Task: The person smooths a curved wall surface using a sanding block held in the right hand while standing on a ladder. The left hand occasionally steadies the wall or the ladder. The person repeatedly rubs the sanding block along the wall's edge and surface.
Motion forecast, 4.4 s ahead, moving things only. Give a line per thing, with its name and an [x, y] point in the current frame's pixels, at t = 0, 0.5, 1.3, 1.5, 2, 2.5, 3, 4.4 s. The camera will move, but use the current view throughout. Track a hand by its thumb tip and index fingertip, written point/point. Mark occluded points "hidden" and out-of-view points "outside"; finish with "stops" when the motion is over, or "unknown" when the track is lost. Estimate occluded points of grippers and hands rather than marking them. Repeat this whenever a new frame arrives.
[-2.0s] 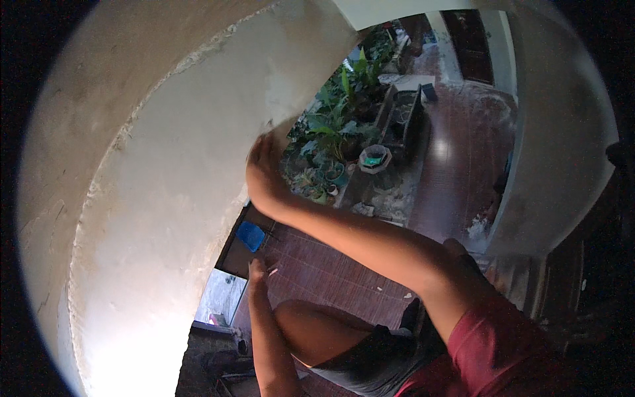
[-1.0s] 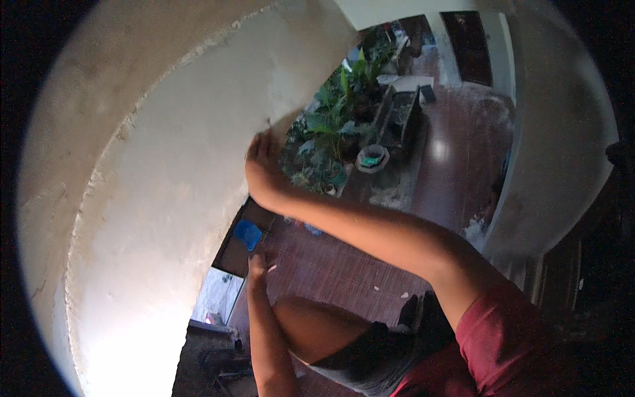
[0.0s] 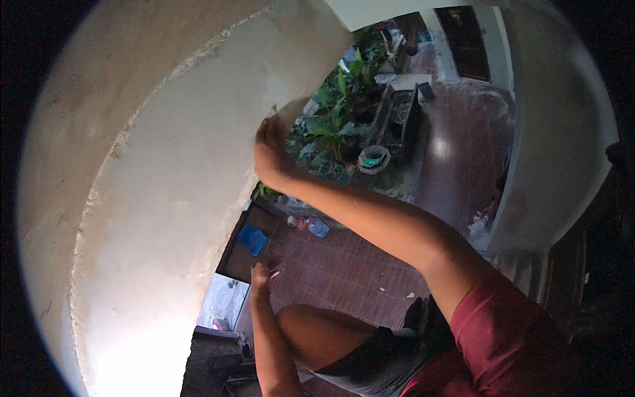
dark sanding block: [274, 118] [286, 103] [297, 90] [300, 87] [292, 97] [276, 111] [273, 111] [302, 78]
left hand: [260, 256]/[265, 254] [262, 251]/[269, 247] [268, 251]/[274, 246] [269, 251]/[273, 248] [270, 244]/[277, 241] [280, 247]/[277, 240] [269, 251]/[270, 244] [278, 248]/[274, 239]
right hand: [263, 151]/[267, 123] [275, 134]/[280, 107] [290, 117]/[291, 91] [287, 118]/[289, 92] [280, 134]/[280, 106] [269, 147]/[269, 118] [266, 142]/[265, 120] [286, 110]/[286, 84]

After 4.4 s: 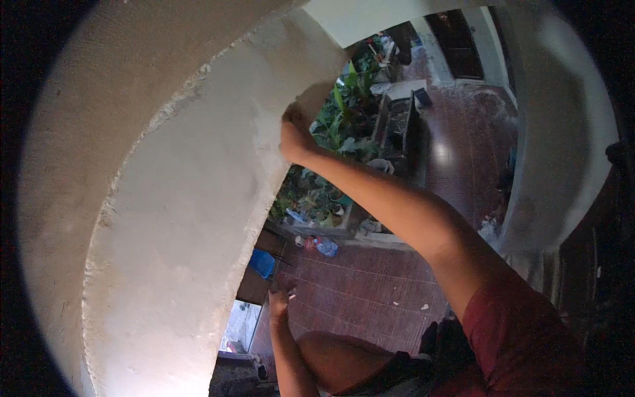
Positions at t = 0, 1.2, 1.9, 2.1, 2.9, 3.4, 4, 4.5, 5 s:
dark sanding block: [296, 109] [256, 141] [259, 121] [265, 112] [262, 132] [255, 123] [265, 97] [298, 122] hidden
left hand: [287, 287]/[282, 276] [293, 288]/[289, 276] [288, 288]/[288, 279] [291, 289]/[291, 279] [301, 289]/[299, 277] [292, 291]/[294, 281] [293, 291]/[289, 279] [286, 285]/[278, 276] [303, 286]/[298, 274]
right hand: [281, 145]/[279, 117] [254, 182]/[251, 149] [257, 159]/[254, 124] [263, 146]/[260, 112] [263, 173]/[256, 141] [249, 165]/[247, 131] [262, 127]/[260, 104] [296, 149]/[295, 129] [419, 288]/[417, 285]

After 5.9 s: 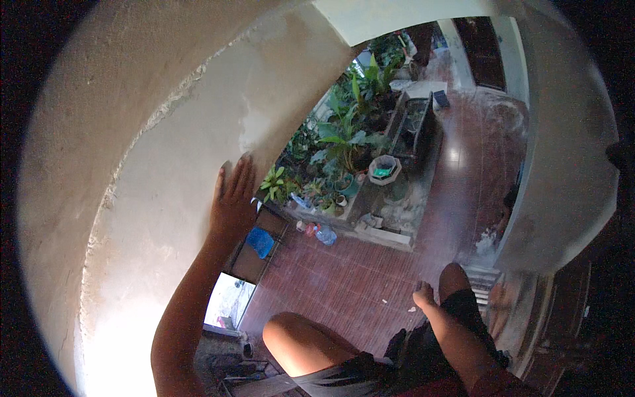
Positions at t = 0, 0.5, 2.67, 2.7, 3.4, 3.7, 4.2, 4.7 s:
dark sanding block: hidden hidden hidden hidden [423, 290] [411, 290] [389, 298] [383, 295]
left hand: [259, 200]/[255, 165] [291, 206]/[287, 172] [305, 294]/[314, 296] [305, 297]/[314, 299] [307, 338]/[315, 334] [289, 363]/[295, 358] [259, 358]/[263, 347] [206, 266]/[176, 249]
right hand: [416, 287]/[419, 286] [417, 292]/[421, 286] [415, 301]/[417, 296] [415, 301]/[417, 296] [419, 293]/[423, 290] [413, 292]/[416, 285] [396, 301]/[395, 291] [389, 298]/[383, 292]

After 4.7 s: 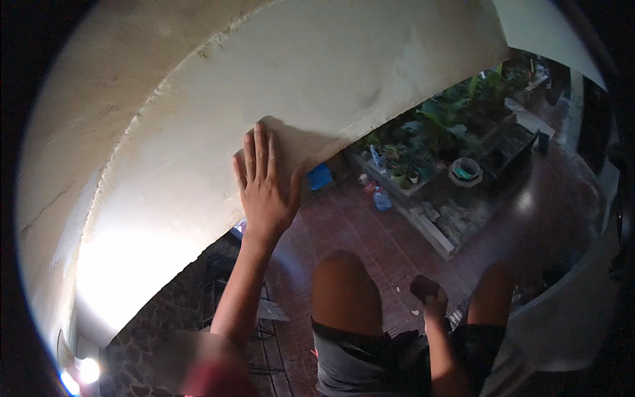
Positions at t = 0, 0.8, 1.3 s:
dark sanding block: [425, 289] [395, 296] [399, 293]
right hand: [429, 295]/[426, 286] [402, 300]/[405, 291] [406, 299]/[407, 291]

